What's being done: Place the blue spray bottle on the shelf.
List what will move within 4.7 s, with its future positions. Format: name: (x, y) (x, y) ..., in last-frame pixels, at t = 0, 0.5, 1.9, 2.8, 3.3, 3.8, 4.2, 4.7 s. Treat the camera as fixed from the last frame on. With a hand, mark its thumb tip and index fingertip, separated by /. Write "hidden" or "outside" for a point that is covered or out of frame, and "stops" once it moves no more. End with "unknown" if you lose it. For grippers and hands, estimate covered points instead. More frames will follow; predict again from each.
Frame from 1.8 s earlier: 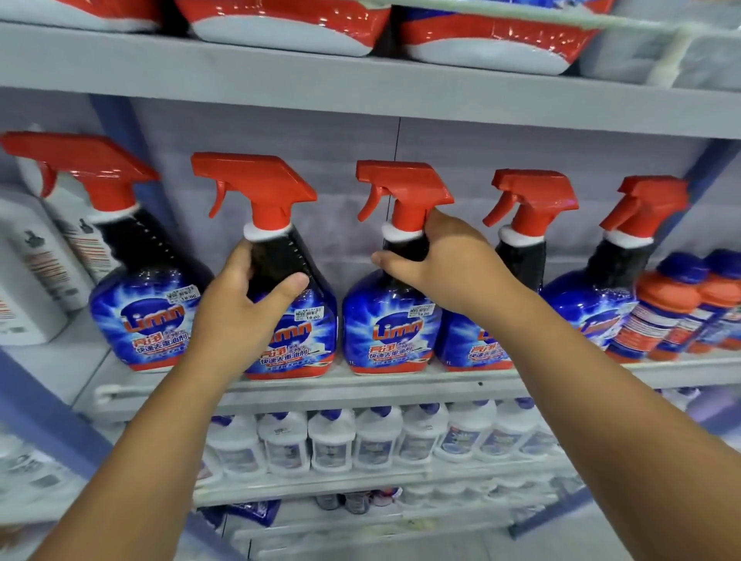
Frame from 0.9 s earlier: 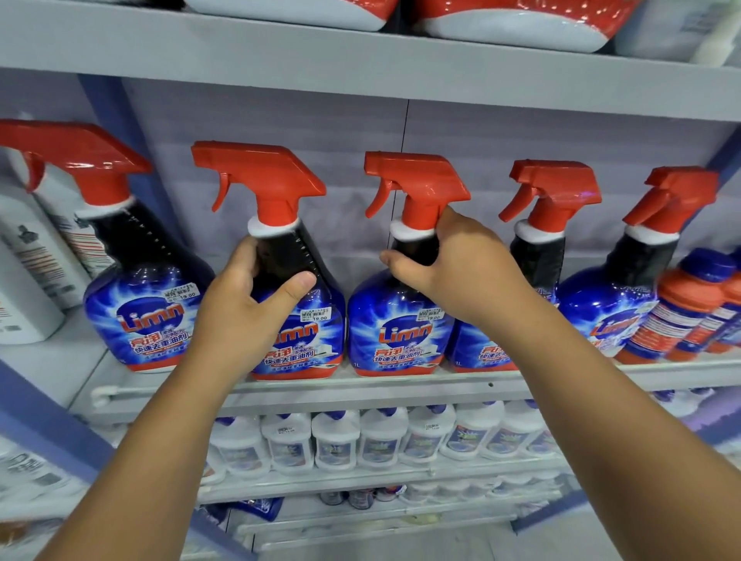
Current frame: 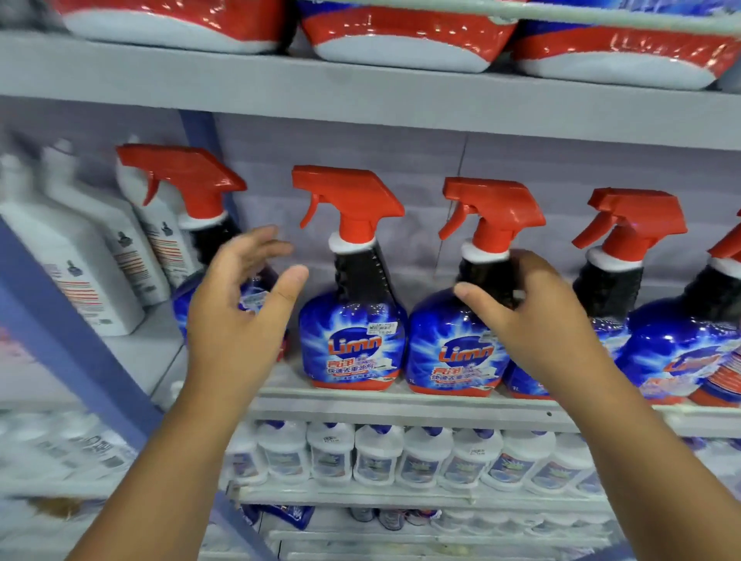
blue spray bottle with red trigger: (214, 260) (228, 286) (237, 295) stops
blue spray bottle with red trigger: (469, 310) (476, 309) (476, 309) (494, 313) (500, 315) (510, 315) (515, 314) (521, 319)
blue spray bottle with red trigger: (591, 312) (591, 312) (591, 312) (591, 312) (577, 316) (570, 311) (560, 320) (560, 320)
left hand: (304, 268)/(277, 232) (240, 270)/(231, 247) (352, 331)/(339, 312) (504, 307)/(472, 279) (504, 305)/(472, 276) (507, 305)/(479, 279) (506, 306)/(477, 283) (501, 306)/(475, 275)
right hand: (461, 284)/(487, 270) (333, 298)/(355, 257) (536, 322)/(532, 310) outside (591, 311)/(594, 275) (598, 318)/(597, 278) outside (726, 318)/(732, 294)

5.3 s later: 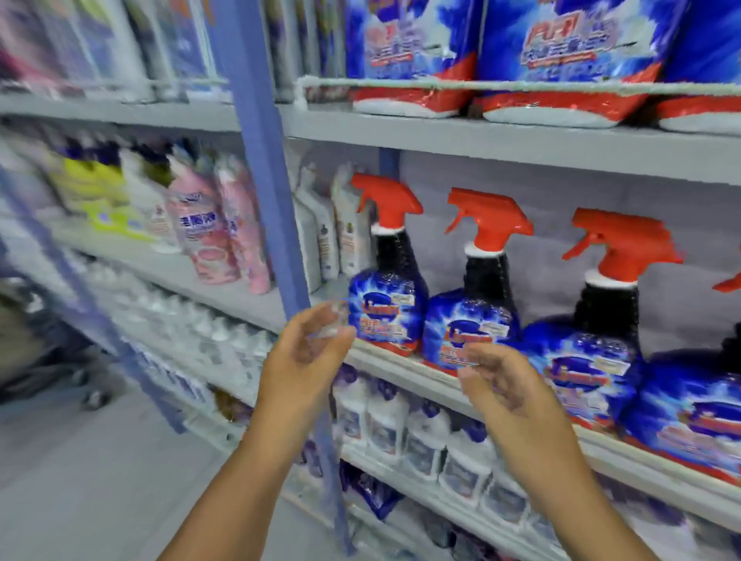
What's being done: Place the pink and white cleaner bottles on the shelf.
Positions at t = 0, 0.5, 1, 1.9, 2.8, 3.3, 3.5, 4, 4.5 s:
white angled-neck cleaner bottle: (153, 208) (153, 208) (153, 208) (153, 208) (163, 209) (156, 210) (142, 206) (116, 189) (116, 189)
white angled-neck cleaner bottle: (306, 237) (306, 237) (306, 237) (306, 237) (276, 230) (304, 237) (311, 237) (269, 223) hidden
pink cleaner bottle: hidden (192, 216) (192, 216) (192, 216) (192, 216) (192, 216) (192, 216) (196, 215) (162, 205)
pink cleaner bottle: (245, 229) (245, 229) (245, 229) (245, 229) (245, 229) (245, 229) (245, 229) (239, 222) (290, 237)
left hand: (348, 328)/(337, 310) (145, 293)/(150, 279) (158, 244)/(160, 236) (140, 204)/(132, 198) (169, 222)/(170, 212) (167, 224)/(166, 215) (150, 219)/(141, 211) (201, 232)/(198, 221) (172, 224)/(167, 216)
right hand: (459, 375)/(458, 360) (227, 325)/(226, 312) (239, 273)/(238, 259) (267, 235)/(301, 241) (259, 251)/(280, 237) (285, 249)/(324, 240) (295, 251)/(329, 245) (227, 246)/(237, 231) (284, 258)/(296, 255)

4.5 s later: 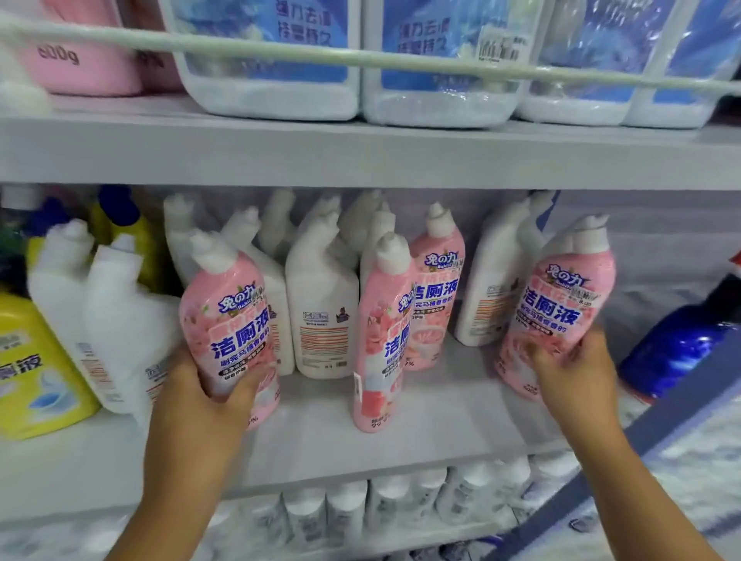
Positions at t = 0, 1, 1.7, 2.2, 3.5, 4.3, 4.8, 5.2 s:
pink cleaner bottle: (232, 335) (228, 268) stops
pink cleaner bottle: (384, 335) (238, 370) (236, 354) stops
pink cleaner bottle: (556, 312) (610, 280) stops
pink cleaner bottle: (431, 291) (534, 321) (585, 313) stops
white angled-neck cleaner bottle: (322, 303) (322, 303) (335, 299) (342, 326) (384, 367) stops
white angled-neck cleaner bottle: (376, 243) (376, 243) (380, 290) (414, 293) (456, 223) stops
white angled-neck cleaner bottle: hidden (360, 221) (360, 221) (360, 221) (373, 241) (457, 281) stops
white angled-neck cleaner bottle: hidden (335, 222) (335, 222) (335, 222) (331, 276) (321, 300) (321, 287) (318, 291)
round white bottle with blue label: hidden hidden hidden hidden hidden (386, 237) (370, 253) (388, 260)
left hand: (268, 364)/(231, 351) (282, 394)/(247, 380) (355, 239)/(311, 210) (350, 275)/(326, 252) (324, 217)/(312, 220) (324, 238)/(308, 226) (330, 252)/(301, 233) (352, 333)/(324, 300)
right hand: (525, 344)/(553, 333) (495, 342)/(531, 327) (353, 291)/(379, 240) (408, 275)/(427, 246) (370, 269)/(391, 242) (401, 269)/(407, 247) (368, 214)/(376, 216) (382, 235)/(388, 247)

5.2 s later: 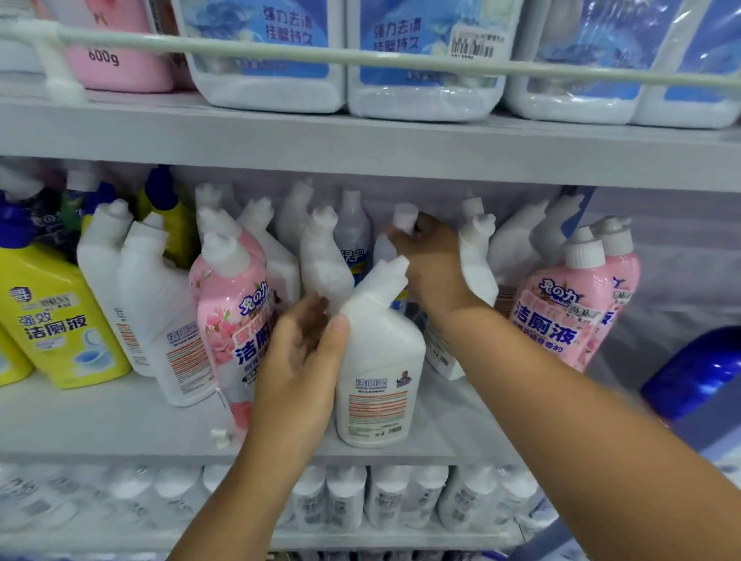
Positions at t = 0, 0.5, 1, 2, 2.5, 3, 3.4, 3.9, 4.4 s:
round white bottle with blue label: (396, 254) (492, 372) (343, 436) (274, 439) (271, 444) outside hidden hidden hidden
round white bottle with blue label: (353, 241) (353, 241) (353, 241) (358, 252) (445, 308) (454, 543) hidden hidden hidden
left hand: (341, 315)/(324, 285) (390, 429)/(342, 365) (390, 490)/(344, 390) (321, 487)/(274, 397) (304, 503)/(289, 394) outside/(264, 556) unknown
right hand: (393, 230)/(398, 242) (498, 316)/(501, 328) (396, 306)/(390, 297) (348, 215)/(362, 232) (466, 254)/(459, 245) (461, 427)/(448, 420) unknown

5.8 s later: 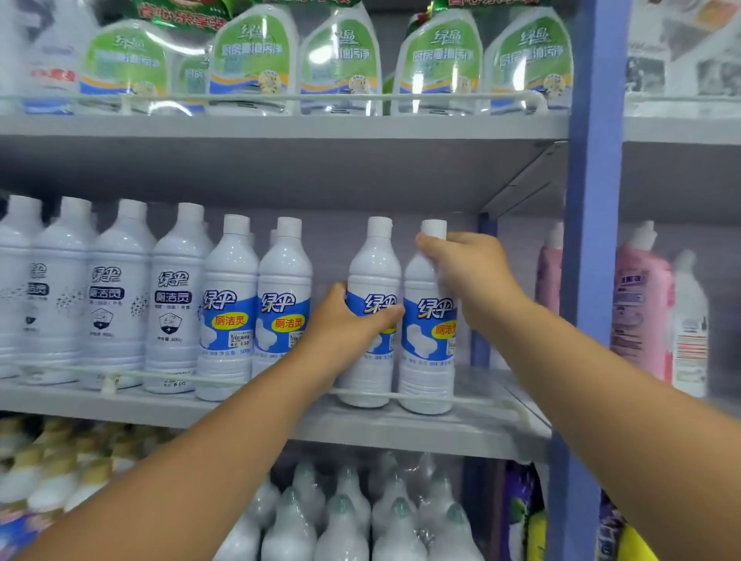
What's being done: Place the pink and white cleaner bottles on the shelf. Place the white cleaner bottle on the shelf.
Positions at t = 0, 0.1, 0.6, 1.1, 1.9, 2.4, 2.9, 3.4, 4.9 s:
round white bottle with blue label: (372, 315) (370, 316) (367, 320) (336, 314) (335, 315) (334, 316) (334, 315) (335, 316) hidden
round white bottle with blue label: (430, 319) (427, 320) (425, 322) (389, 320) (390, 317) (388, 318) (389, 317) (391, 316) hidden
left hand: (402, 305)/(373, 297) (403, 309)/(375, 299) (393, 222)/(361, 240) (361, 227)/(336, 238) (354, 227)/(342, 238) (356, 230)/(341, 239) (356, 228)/(341, 237) (358, 219)/(319, 205) outside
right hand: (419, 236)/(422, 258) (417, 239)/(420, 259) (417, 234)/(426, 245) (380, 239)/(392, 243) (377, 241)/(396, 245) (376, 239)/(391, 248) (378, 237)/(394, 247) (394, 241)/(413, 245) outside

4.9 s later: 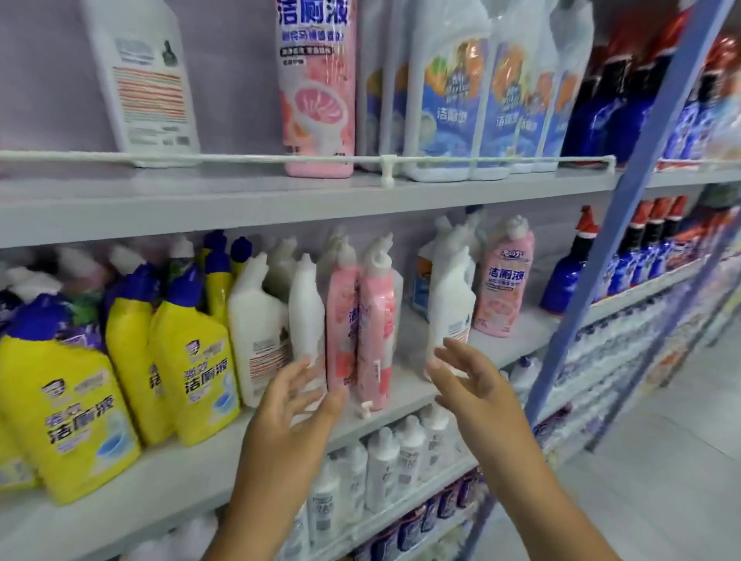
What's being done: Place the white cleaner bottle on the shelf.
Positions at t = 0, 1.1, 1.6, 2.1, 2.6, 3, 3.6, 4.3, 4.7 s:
white angled-neck cleaner bottle: hidden hidden hidden hidden hidden hidden hidden (504, 262) (477, 286)
pink cleaner bottle: (375, 333) (427, 298) (431, 290) (402, 277) (415, 237) stops
pink cleaner bottle: hidden (561, 236) (561, 236) (561, 236) (561, 236) (561, 236) (530, 258) (523, 258) (514, 264)
pink cleaner bottle: (504, 280) (504, 280) (504, 280) (504, 280) (504, 280) (482, 282) (398, 295) (428, 268) (428, 268)
white angled-neck cleaner bottle: (450, 312) (459, 269) (501, 240) (501, 240) hidden hidden hidden hidden hidden
white angled-neck cleaner bottle: (452, 254) (452, 254) (452, 254) (433, 275) (437, 280) (461, 263) stops
left hand: (343, 388)/(318, 354) (428, 328)/(418, 308) (430, 315)/(425, 297) (411, 298)/(391, 296) (447, 302)/(408, 285) (491, 302)/(460, 279) (405, 303)/(387, 281) (459, 277)/(436, 252) (449, 277)/(427, 255)
right hand: (433, 357)/(443, 332) (424, 303)/(433, 291) (466, 291)/(476, 278) (432, 289)/(436, 279) (516, 277)/(523, 266) (483, 299)/(485, 286) (499, 277)/(502, 268) (501, 257)/(512, 239) (481, 291)/(479, 270)

